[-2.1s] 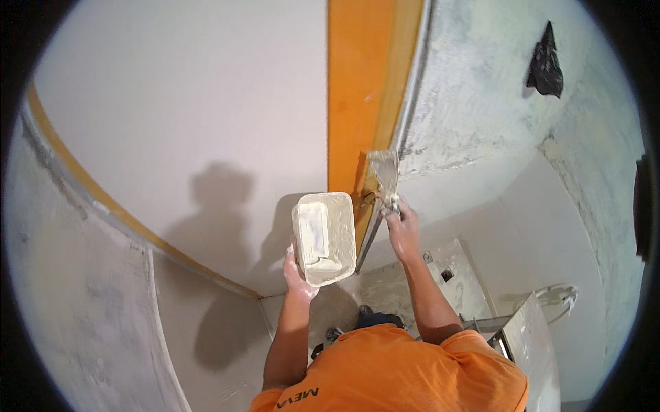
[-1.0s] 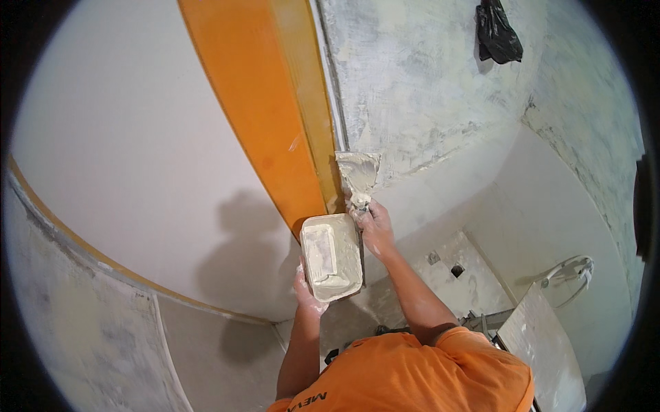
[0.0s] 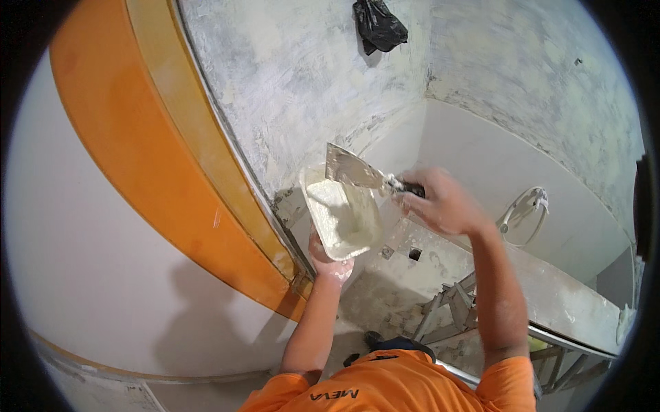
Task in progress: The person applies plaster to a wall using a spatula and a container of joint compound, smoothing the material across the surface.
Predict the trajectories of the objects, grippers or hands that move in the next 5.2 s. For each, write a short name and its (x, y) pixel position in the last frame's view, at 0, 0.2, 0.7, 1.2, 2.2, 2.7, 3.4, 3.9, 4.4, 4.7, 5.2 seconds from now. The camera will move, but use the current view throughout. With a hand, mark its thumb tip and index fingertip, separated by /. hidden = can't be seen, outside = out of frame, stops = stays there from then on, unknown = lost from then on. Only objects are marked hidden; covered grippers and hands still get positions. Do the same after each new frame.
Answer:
white plastic tub of joint compound: (341, 211) (341, 195) (328, 191) (317, 196) (314, 235) (323, 234) (320, 274) (312, 288) (278, 298) (272, 299) (267, 310)
metal spatula with black and red handle: (369, 176) (373, 141) (331, 90) (333, 159) (308, 109) (347, 173) (325, 209) (319, 216) (350, 240) (336, 312) (318, 339)
left hand: (317, 224)/(330, 210) (316, 217)/(331, 199) (295, 209)/(310, 193) (290, 216)/(301, 203) (291, 256)/(301, 237) (295, 253)/(303, 239) (290, 294)/(296, 276) (279, 316)/(288, 293) (253, 326)/(264, 304) (239, 330)/(253, 300) (234, 343)/(238, 310)
right hand: (402, 193)/(409, 195) (402, 149)/(412, 166) (352, 105)/(347, 110) (345, 168)/(350, 181) (324, 125)/(333, 146) (356, 184)/(366, 202) (333, 220)/(340, 234) (330, 227)/(342, 246) (363, 258)/(361, 271) (376, 324)/(367, 302) (361, 345)/(351, 331)

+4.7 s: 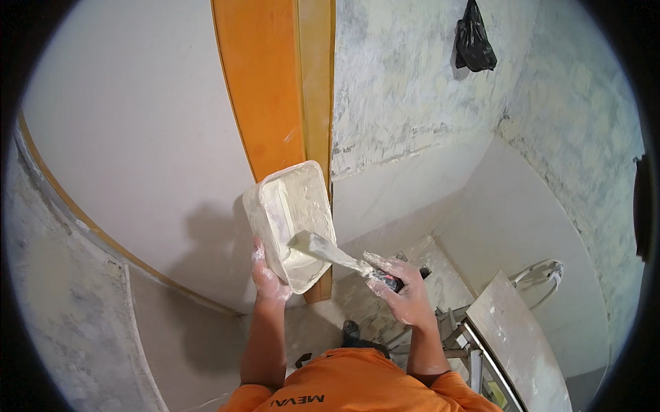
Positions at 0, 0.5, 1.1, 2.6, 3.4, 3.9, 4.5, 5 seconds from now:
white plastic tub of joint compound: (292, 225) (283, 233) (230, 271) outside outside outside outside outside
metal spatula with black and red handle: (342, 259) (318, 268) (273, 282) (169, 364) (167, 331) (163, 355) (131, 304) (153, 316)
left hand: (250, 236)/(273, 220) (238, 247)/(256, 223) (200, 294)/(220, 272) outside outside outside outside outside
right hand: (371, 285)/(372, 262) (351, 292)/(349, 274) (303, 287)/(294, 304) (199, 367)/(185, 355) (192, 347)/(174, 324) (190, 372)/(170, 350) (156, 337)/(144, 313) (177, 333)/(163, 316)

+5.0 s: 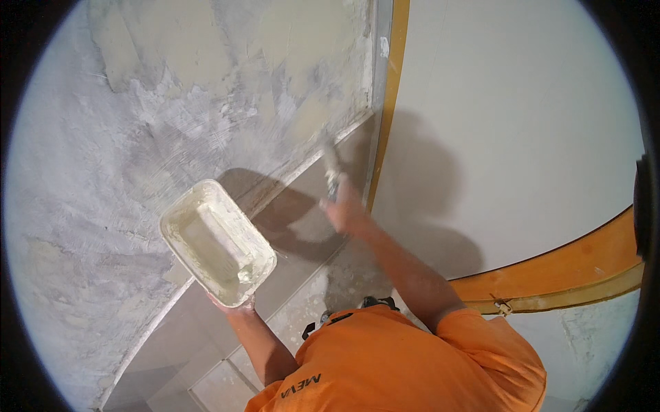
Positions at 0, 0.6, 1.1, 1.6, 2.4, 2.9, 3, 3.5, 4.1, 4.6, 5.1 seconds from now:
white plastic tub of joint compound: (218, 243) (231, 245) (227, 256) (233, 247) (213, 251) (211, 273) (214, 269) (226, 236) (230, 279) (223, 290) (221, 284)
metal spatula with black and red handle: (331, 168) (299, 207) (313, 157) (337, 167) (287, 228) (320, 144) (297, 171) (330, 193) (294, 197) (340, 150) (276, 218)
left hand: (205, 273)/(205, 254) (209, 276)/(213, 258) (209, 284)/(215, 262) (216, 280)/(222, 262) (202, 282)/(208, 261) (201, 300)/(204, 281) (204, 298)/(207, 277) (209, 268)/(217, 244) (214, 301)/(221, 282) (212, 311)/(214, 293) (207, 307)/(211, 289)
right hand: (326, 201)/(337, 180) (308, 244)/(312, 216) (289, 193)/(306, 174) (334, 199)/(337, 184) (303, 265)/(309, 235) (303, 176)/(317, 162) (281, 200)/(298, 175) (333, 230)/(341, 210) (284, 232)/(297, 217) (323, 179)/(329, 175) (285, 252)/(290, 235)

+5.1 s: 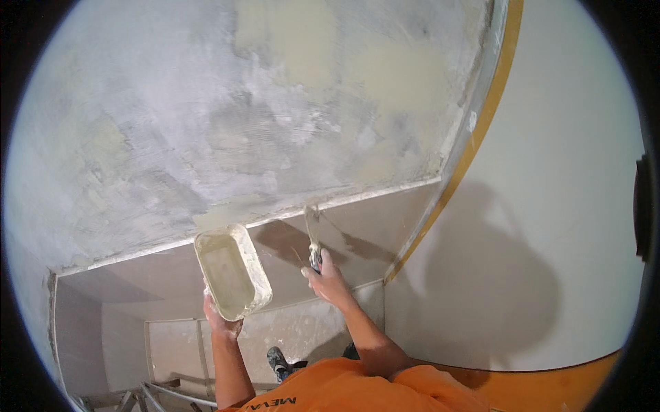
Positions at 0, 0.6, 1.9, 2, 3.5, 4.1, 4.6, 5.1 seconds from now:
white plastic tub of joint compound: (233, 271) (221, 268) (228, 270) (229, 269) (229, 284) (199, 275) (200, 294) (211, 291)
metal spatula with black and red handle: (313, 237) (333, 167) (351, 214) (353, 209) (344, 220) (275, 290) (267, 268) (244, 302)
left hand: (211, 283)/(222, 270) (203, 289)/(212, 271) (208, 289)/(217, 271) (209, 288)/(217, 269) (214, 308)/(217, 291) (182, 299)/(182, 273) (183, 322)/(186, 292) (195, 319)/(196, 289)
right hand: (304, 271)/(318, 257) (348, 182)/(343, 183) (356, 225)/(356, 237) (357, 222)/(357, 234) (354, 232)/(353, 243) (292, 289)/(297, 295) (290, 282)/(288, 281) (264, 307)/(259, 298)

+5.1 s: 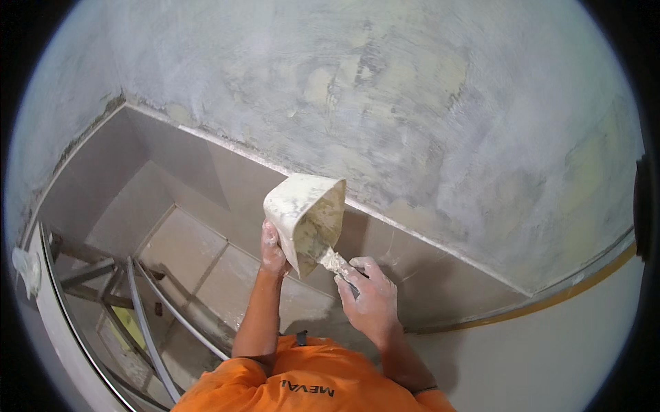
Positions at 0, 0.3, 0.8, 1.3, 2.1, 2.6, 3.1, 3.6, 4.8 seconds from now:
white plastic tub of joint compound: (304, 219) (305, 227) (308, 223) (346, 222) (418, 173) (405, 173) (404, 173) (411, 174) (397, 170)
metal spatula with black and red handle: (330, 259) (340, 270) (386, 294) (425, 264) (537, 148) (575, 137) (569, 120) (525, 128) (525, 174)
left hand: (265, 224)/(289, 203) (267, 223)/(287, 209) (274, 221)/(292, 207) (310, 216)/(333, 206) (375, 157)/(404, 150) (374, 172)/(392, 160) (375, 171)/(388, 159) (380, 166)/(398, 157) (368, 166)/(381, 156)
right hand: (344, 281)/(347, 270) (361, 295)/(359, 285) (403, 308)/(403, 301) (438, 290)/(420, 292) (558, 171)/(571, 171) (590, 161)/(603, 168) (588, 137)/(600, 139) (553, 149)/(561, 149) (548, 180)/(549, 179)

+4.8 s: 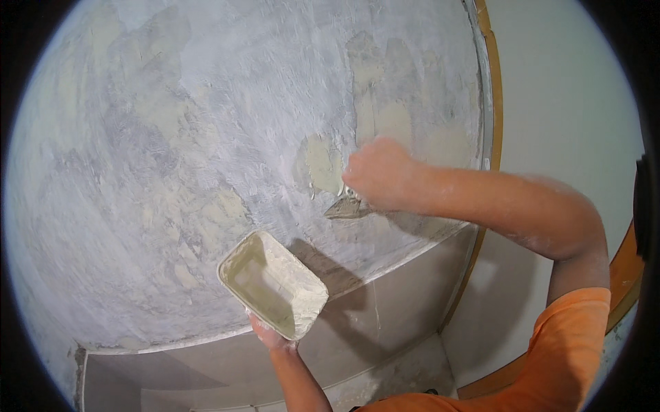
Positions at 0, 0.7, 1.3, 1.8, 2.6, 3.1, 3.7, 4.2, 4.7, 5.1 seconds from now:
white plastic tub of joint compound: (272, 284) (275, 288) (279, 282) (296, 276) (294, 278) (291, 283) (277, 289) (279, 298) (282, 291) (282, 303)
metal spatula with black and red handle: (346, 202) (323, 190) (337, 20) (346, 205) (343, 202) (282, 82) (357, 211) (351, 208) (309, 138) (366, 283)
left hand: (251, 303)/(256, 284) (255, 304)/(262, 285) (255, 297)/(262, 278) (262, 289)/(275, 269) (261, 291)/(276, 274) (256, 294)/(273, 276) (250, 305)/(261, 290) (254, 313)/(265, 293) (255, 308)/(266, 288) (256, 321)/(264, 302)
right hand: (370, 181)/(370, 178) (368, 174)/(365, 172) (367, 19)/(400, 7) (350, 218)/(361, 241) (352, 218)/(359, 246) (302, 109)/(316, 141) (369, 232)/(378, 252) (355, 223)/(357, 243) (323, 161)/(328, 186) (374, 299)/(375, 306)

